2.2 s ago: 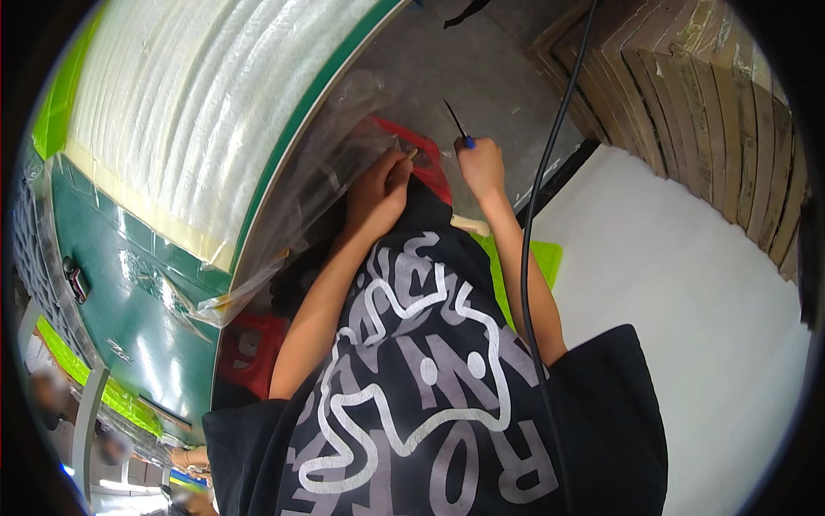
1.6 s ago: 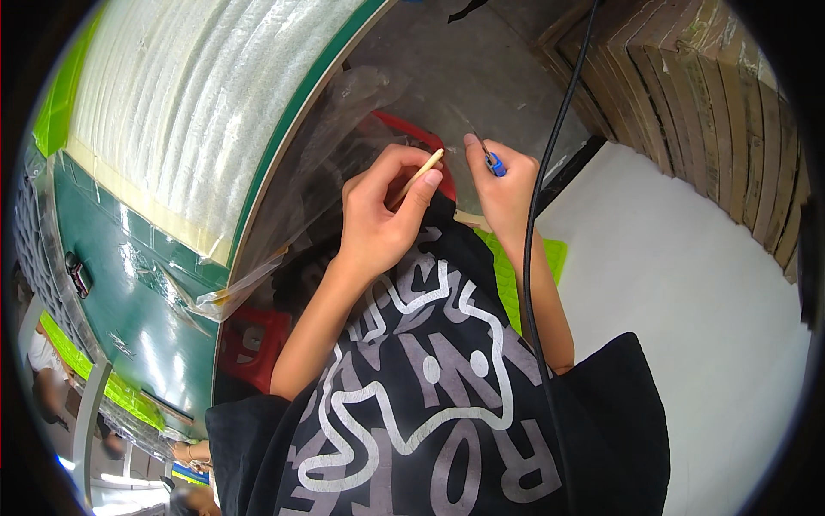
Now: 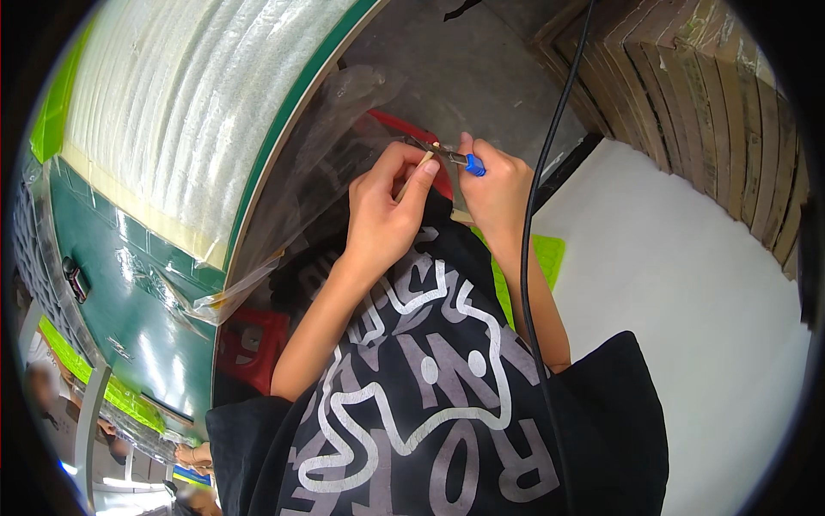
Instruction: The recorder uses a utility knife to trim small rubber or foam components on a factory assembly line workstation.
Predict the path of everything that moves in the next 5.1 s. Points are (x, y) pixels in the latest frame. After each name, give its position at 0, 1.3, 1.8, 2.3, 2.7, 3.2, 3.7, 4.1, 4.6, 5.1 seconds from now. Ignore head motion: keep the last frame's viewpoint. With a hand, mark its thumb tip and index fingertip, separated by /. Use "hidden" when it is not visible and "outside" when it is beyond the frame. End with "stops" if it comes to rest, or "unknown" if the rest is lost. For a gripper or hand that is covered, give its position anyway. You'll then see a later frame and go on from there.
blue-handled utility knife: (469, 163) (466, 171) (473, 164) (464, 161) (463, 161) (428, 147) (458, 152) (463, 157) (454, 160) (451, 158)
small cream rubber piece: (419, 169) (412, 160) (423, 168) (422, 161) (422, 160) (400, 148) (398, 153) (409, 151) (420, 156) (416, 155)
left hand: (431, 166)/(426, 167) (421, 161)/(419, 158) (428, 166)/(426, 166) (426, 162)/(423, 161) (426, 161)/(423, 162) (397, 151)/(398, 153) (400, 156)/(401, 157) (403, 159)/(410, 163) (416, 162)/(423, 172) (413, 163)/(415, 169)
right hand: (463, 138)/(475, 161) (452, 151)/(462, 164) (465, 137)/(477, 162) (457, 137)/(468, 160) (457, 137)/(468, 159) (431, 153)/(430, 145) (459, 152)/(465, 158) (450, 144)/(458, 153) stops

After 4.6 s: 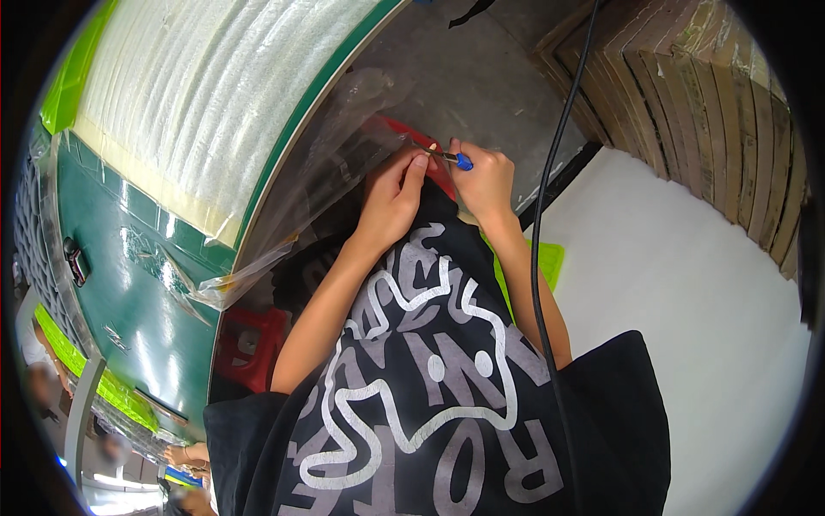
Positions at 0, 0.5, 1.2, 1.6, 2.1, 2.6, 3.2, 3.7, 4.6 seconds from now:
blue-handled utility knife: (459, 160) (456, 159) (471, 156) (464, 165) (459, 153) (466, 170) (469, 171) (490, 158) (471, 178)
small cream rubber piece: (427, 154) (422, 154) (425, 156) (434, 157) (435, 166) (433, 162) (435, 162) (443, 168) (441, 168)
left hand: (423, 159)/(429, 170) (420, 161)/(421, 167) (420, 159)/(423, 166) (431, 161)/(437, 168) (431, 171)/(432, 182) (432, 172)/(440, 178) (433, 169)/(435, 176) (437, 171)/(438, 176) (438, 174)/(436, 185)
right hand: (450, 144)/(462, 160) (451, 149)/(458, 156) (464, 154)/(469, 163) (452, 146)/(461, 156) (457, 149)/(461, 160) (454, 157)/(457, 157) (460, 154)/(467, 164) (484, 156)/(487, 163) (461, 163)/(470, 179)

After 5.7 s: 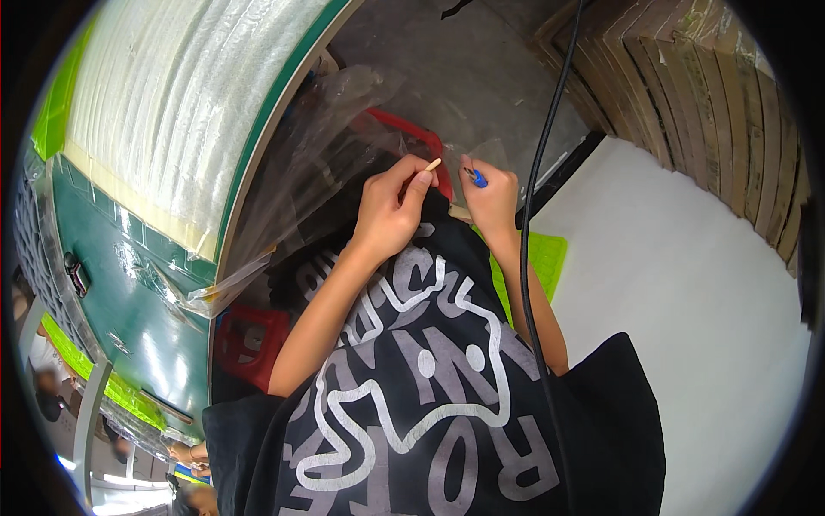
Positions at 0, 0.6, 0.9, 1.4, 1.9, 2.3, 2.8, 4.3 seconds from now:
blue-handled utility knife: (476, 177) (470, 174) (468, 175) (442, 162) (486, 134) (467, 168) stops
small cream rubber piece: (432, 166) (433, 169) (432, 168) (409, 155) (424, 161) (421, 157) (427, 159) (433, 162)
left hand: (429, 173)/(429, 183) (428, 175)/(429, 186) (429, 174)/(427, 185) (408, 164)/(413, 176) (421, 170)/(423, 185) (414, 164)/(424, 176) (424, 166)/(426, 165) (434, 170)/(433, 176)
right hand: (460, 162)/(468, 172) (458, 157)/(471, 172) (458, 157)/(470, 171) (443, 149)/(443, 157) (484, 139)/(487, 149) (453, 154)/(461, 162) (456, 153)/(468, 166) (454, 154)/(466, 169)

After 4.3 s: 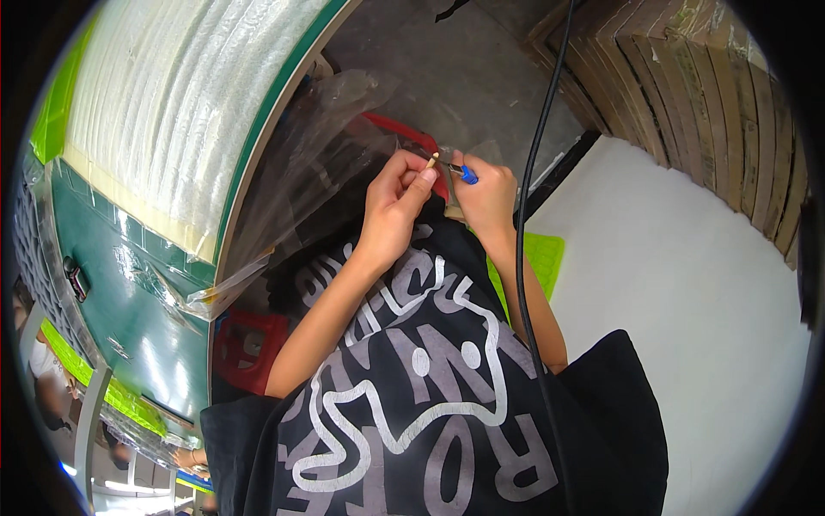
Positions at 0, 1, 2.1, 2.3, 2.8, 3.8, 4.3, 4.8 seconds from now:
blue-handled utility knife: (464, 173) (469, 143) (461, 163) (453, 163) (488, 144) (467, 169) stops
left hand: (432, 170)/(431, 177) (417, 162)/(424, 175) (426, 162)/(431, 177) (421, 162)/(426, 177) (421, 163)/(438, 177) (433, 167)/(427, 169) stops
right hand: (451, 156)/(463, 169) (460, 136)/(467, 149) (455, 144)/(466, 163) (451, 143)/(459, 160) (479, 139)/(483, 147) (462, 150)/(472, 172) (462, 151)/(470, 168) (465, 147)/(471, 164)

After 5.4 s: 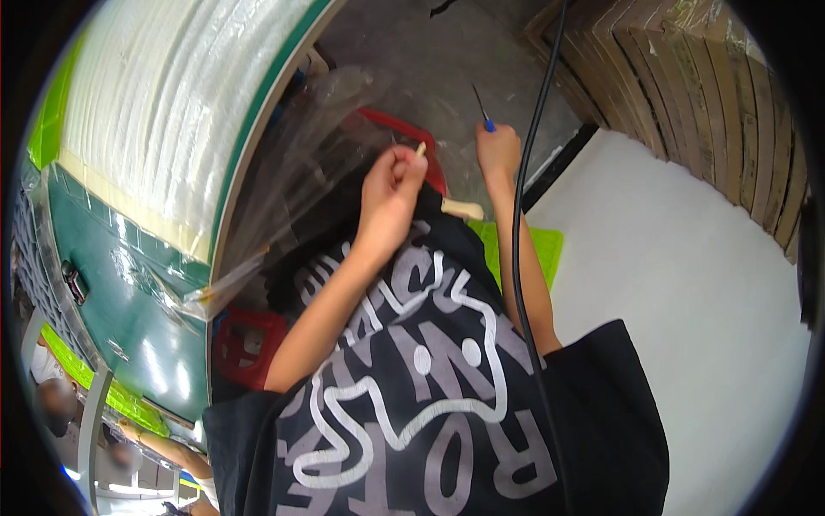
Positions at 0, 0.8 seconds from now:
blue-handled utility knife: (487, 123) (455, 164)
right hand: (485, 133)/(489, 142) (442, 156)/(451, 163)

